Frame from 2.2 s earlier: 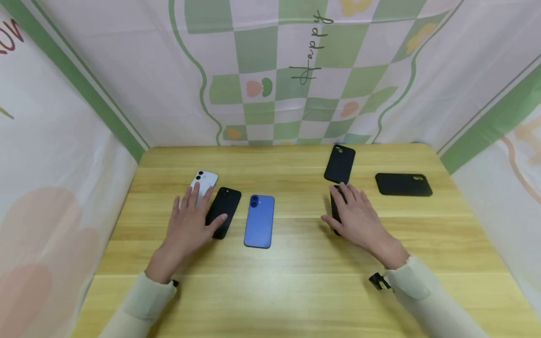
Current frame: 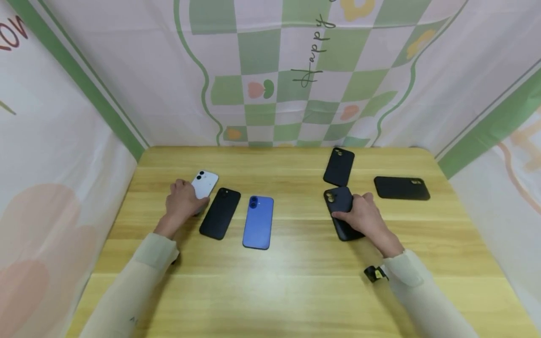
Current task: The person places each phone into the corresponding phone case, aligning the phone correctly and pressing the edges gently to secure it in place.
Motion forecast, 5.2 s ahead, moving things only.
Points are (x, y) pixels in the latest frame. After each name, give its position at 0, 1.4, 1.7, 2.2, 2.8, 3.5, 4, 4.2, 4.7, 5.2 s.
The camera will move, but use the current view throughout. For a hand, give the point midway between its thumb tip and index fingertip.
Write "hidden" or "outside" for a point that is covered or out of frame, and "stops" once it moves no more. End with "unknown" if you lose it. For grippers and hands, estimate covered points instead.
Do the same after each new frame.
white phone: (200, 192) (194, 186) (201, 181) (244, 190) (263, 197) (270, 200) (270, 205) (271, 206) (271, 210) (270, 213)
black case with vertical camera holes: (343, 214) (347, 210) (342, 204) (322, 181) (299, 162) (280, 159) (275, 163) (274, 164) (272, 170) (273, 173)
left hand: (208, 193) (200, 179) (212, 174) (255, 180) (275, 187) (287, 191) (287, 189) (287, 188) (282, 182) (283, 185)
right hand: (354, 208) (360, 206) (357, 196) (337, 174) (311, 155) (294, 152) (289, 156) (288, 156) (287, 163) (287, 168)

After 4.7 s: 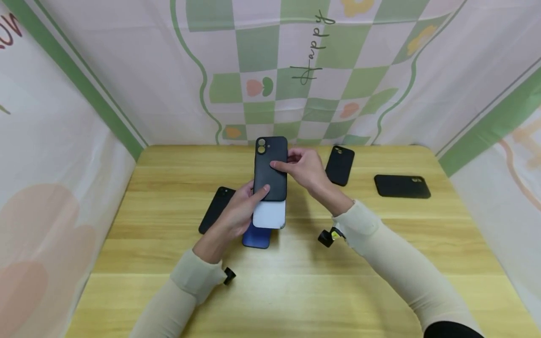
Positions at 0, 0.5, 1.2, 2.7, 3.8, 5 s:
white phone: (270, 209) (269, 212) (270, 214) (269, 227) hidden hidden
black case with vertical camera holes: (270, 169) (272, 172) (273, 172) (272, 189) (270, 199) (272, 204)
left hand: (281, 181) (282, 184) (283, 186) (283, 187) (281, 188) (285, 193)

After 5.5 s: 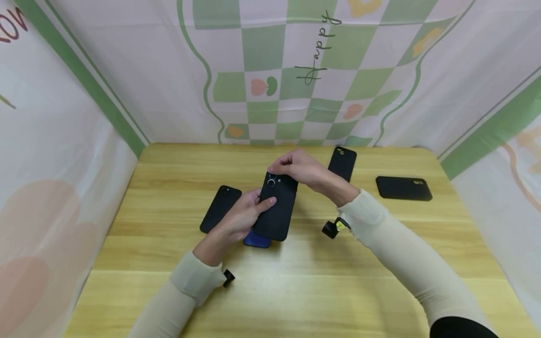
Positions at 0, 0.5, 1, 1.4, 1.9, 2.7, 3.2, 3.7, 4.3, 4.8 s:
black case with vertical camera holes: (276, 206) (275, 204) (273, 198) (274, 199) (275, 198) (275, 197) (277, 192) (274, 190) (272, 188) (271, 198)
left hand: (289, 196) (289, 194) (285, 188) (286, 189) (286, 188) (286, 190) (286, 194) (283, 191) (281, 190) (278, 186)
right hand: (281, 172) (280, 172) (281, 176) (280, 176) (285, 177) (295, 181) (298, 177) (296, 183) (294, 189) (290, 196)

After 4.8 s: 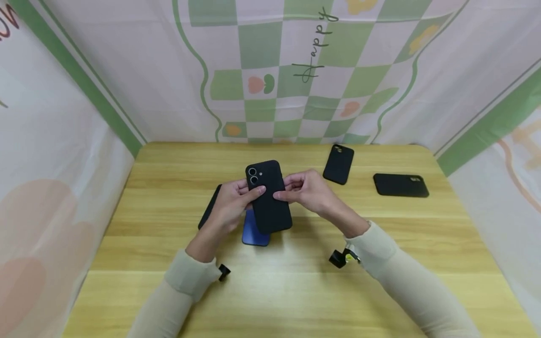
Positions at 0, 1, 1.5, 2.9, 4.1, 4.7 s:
black case with vertical camera holes: (269, 196) (257, 182) (257, 182) (264, 198) (260, 177) (259, 178)
left hand: (276, 185) (263, 171) (263, 172) (267, 188) (257, 170) (256, 170)
right hand: (288, 194) (286, 200) (287, 201) (298, 208) (301, 195) (298, 197)

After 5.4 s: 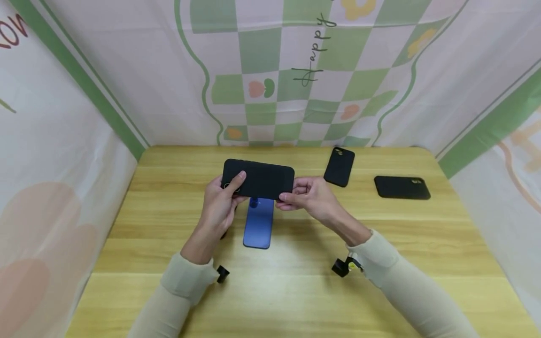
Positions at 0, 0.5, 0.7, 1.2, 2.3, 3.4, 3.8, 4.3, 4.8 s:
black case with vertical camera holes: (258, 179) (259, 176) (257, 174) (250, 179) (234, 244) (229, 269) stops
left hand: (254, 171) (259, 172) (259, 171) (258, 177) (245, 237) (238, 263) (233, 265) (230, 266) (228, 268)
right hand: (293, 198) (294, 197) (292, 199) (277, 197) (251, 246) (251, 271) stops

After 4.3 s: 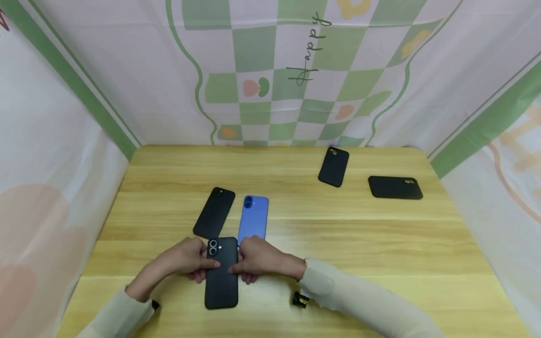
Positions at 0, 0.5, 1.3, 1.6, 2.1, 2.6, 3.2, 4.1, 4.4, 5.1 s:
left hand: (224, 268) (222, 270) (219, 264) (215, 235) (213, 205) (225, 205) (228, 213) (227, 207) (227, 206) (223, 200)
right hand: (246, 275) (247, 276) (248, 273) (264, 249) (326, 184) (359, 167) (347, 167) (344, 171) (346, 168) (348, 168)

